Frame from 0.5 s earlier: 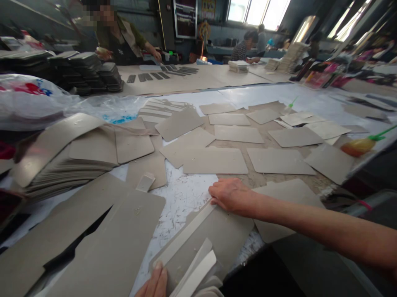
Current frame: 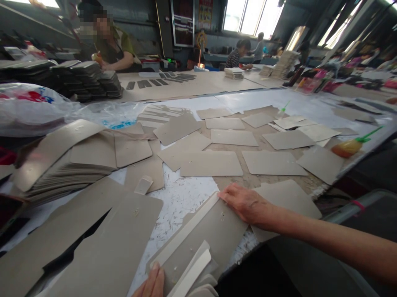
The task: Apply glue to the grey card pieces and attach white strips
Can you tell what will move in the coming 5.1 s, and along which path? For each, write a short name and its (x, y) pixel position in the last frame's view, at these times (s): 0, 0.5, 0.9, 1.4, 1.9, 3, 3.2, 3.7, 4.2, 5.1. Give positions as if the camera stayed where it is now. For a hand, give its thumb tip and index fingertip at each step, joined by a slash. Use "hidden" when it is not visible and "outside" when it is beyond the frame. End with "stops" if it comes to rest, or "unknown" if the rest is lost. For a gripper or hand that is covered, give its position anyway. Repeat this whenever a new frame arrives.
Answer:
bundle of white strips: hidden (184, 293) outside outside outside (185, 292) (184, 294) outside outside outside
right hand: (229, 202)/(219, 197) (232, 204)/(217, 200) (231, 205)/(217, 201) (230, 204)/(216, 201) (231, 204)/(216, 200) (230, 204)/(217, 200) (230, 205)/(217, 200) (232, 203)/(217, 200) (200, 233)/(187, 228) (198, 235)/(186, 229)

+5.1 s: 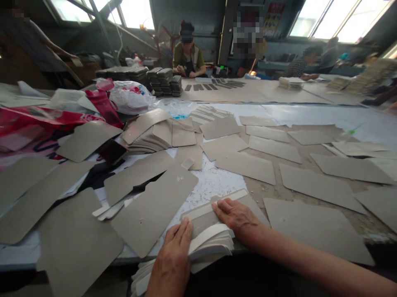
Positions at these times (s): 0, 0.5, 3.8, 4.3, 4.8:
bundle of white strips: (195, 252) (189, 237) hidden hidden hidden
small bunch of white strips: (121, 206) (121, 206) (121, 206) (141, 191) (102, 157)
left hand: (176, 252)/(191, 223) (180, 238)/(191, 223) unknown
right hand: (219, 214)/(210, 206) (225, 212)/(218, 205) (191, 161)/(190, 158) (174, 167)/(176, 166) (169, 148)/(169, 147)

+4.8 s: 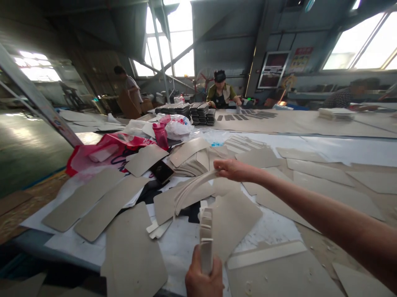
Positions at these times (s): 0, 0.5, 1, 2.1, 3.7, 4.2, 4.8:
bundle of white strips: hidden (179, 244) outside outside hidden hidden outside
small bunch of white strips: (194, 186) (227, 183) outside hidden hidden hidden hidden
white strip with small holes: hidden hidden hidden hidden outside outside (275, 290)
right hand: (218, 176)/(218, 176) (251, 183)/(257, 182) outside outside outside outside (264, 286)/(270, 292)

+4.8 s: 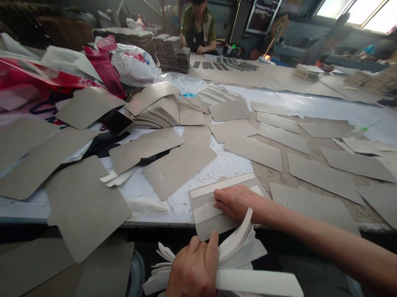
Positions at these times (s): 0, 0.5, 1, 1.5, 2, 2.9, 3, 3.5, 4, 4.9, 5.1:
bundle of white strips: (223, 264) (222, 256) (220, 255) (219, 255) (221, 254) stops
white strip with small holes: (225, 205) (227, 202) (226, 202) (227, 206) (227, 203) (228, 203) (228, 203) (229, 202) (229, 202) (229, 201) (228, 196)
left hand: (207, 262)/(215, 233) (204, 270)/(213, 218) (202, 267)/(212, 219) (201, 260)/(212, 225) (202, 260)/(212, 221) (201, 259)/(212, 218) (201, 259)/(212, 218) (201, 259)/(212, 219) (202, 259)/(213, 218) (200, 261)/(213, 219) (199, 263)/(213, 219)
right hand: (217, 204)/(221, 206) (218, 201)/(222, 203) (220, 202)/(226, 207) (218, 211)/(226, 213) (217, 204)/(224, 207) (216, 203)/(222, 206) (216, 204)/(222, 206) (217, 203)/(222, 206) (216, 203)/(223, 205) (217, 204)/(223, 205) (217, 198)/(225, 200)

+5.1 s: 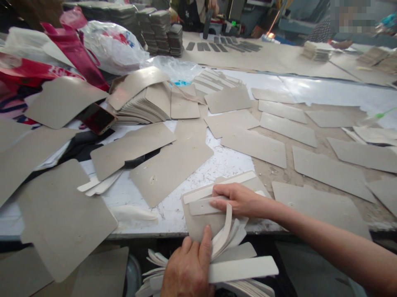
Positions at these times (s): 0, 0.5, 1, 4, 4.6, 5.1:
bundle of white strips: (215, 264) (215, 263) (214, 265) hidden (209, 259) (210, 255)
right hand: (212, 204)/(222, 207) (211, 205)/(220, 208) (212, 210)/(219, 211) (254, 187)/(254, 189) (254, 188)/(253, 189) (248, 191)/(250, 195)

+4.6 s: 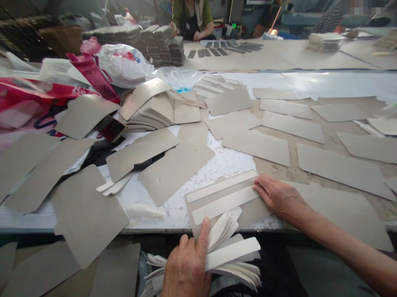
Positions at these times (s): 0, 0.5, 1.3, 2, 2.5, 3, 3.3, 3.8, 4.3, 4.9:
grey card piece with tab: (228, 204) (228, 204) (228, 204) (227, 200) (229, 198) (237, 208) (232, 254) (226, 271) (207, 288) outside
narrow white strip: (222, 186) (222, 186) (218, 185) (222, 182) (228, 192) (232, 194) hidden hidden hidden hidden
bundle of white strips: (212, 254) (213, 251) (186, 254) (162, 237) (154, 228) (156, 241) (122, 272) outside outside outside
white strip with small holes: (226, 203) (225, 203) (225, 202) (227, 199) (234, 212) (240, 222) hidden hidden hidden hidden
left hand: (191, 266)/(205, 218) (193, 263)/(205, 218) (190, 238)/(192, 244) (183, 225)/(176, 217) (184, 218)/(172, 198) (193, 246)/(186, 213) (173, 279)/(172, 243) outside/(156, 273) outside/(154, 291) outside/(167, 296)
right hand: (255, 186)/(255, 188) (249, 189)/(251, 194) (246, 194)/(236, 174) (250, 192)/(246, 181) (275, 207)/(277, 197) (270, 217)/(270, 202) (314, 275)/(295, 276) (304, 296)/(274, 294) outside (213, 295)/(211, 279)

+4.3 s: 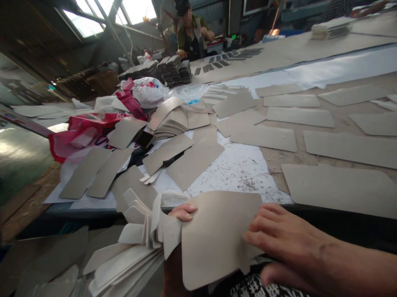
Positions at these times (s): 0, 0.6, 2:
grey card piece with tab: (223, 235) (230, 240) (247, 216)
bundle of white strips: (141, 241) (157, 235) (204, 225)
left hand: (186, 228)/(187, 222) (200, 227)/(195, 225) (221, 213)/(212, 196)
right hand: (254, 278)/(243, 246) (222, 216)/(222, 217) (230, 212)/(233, 204)

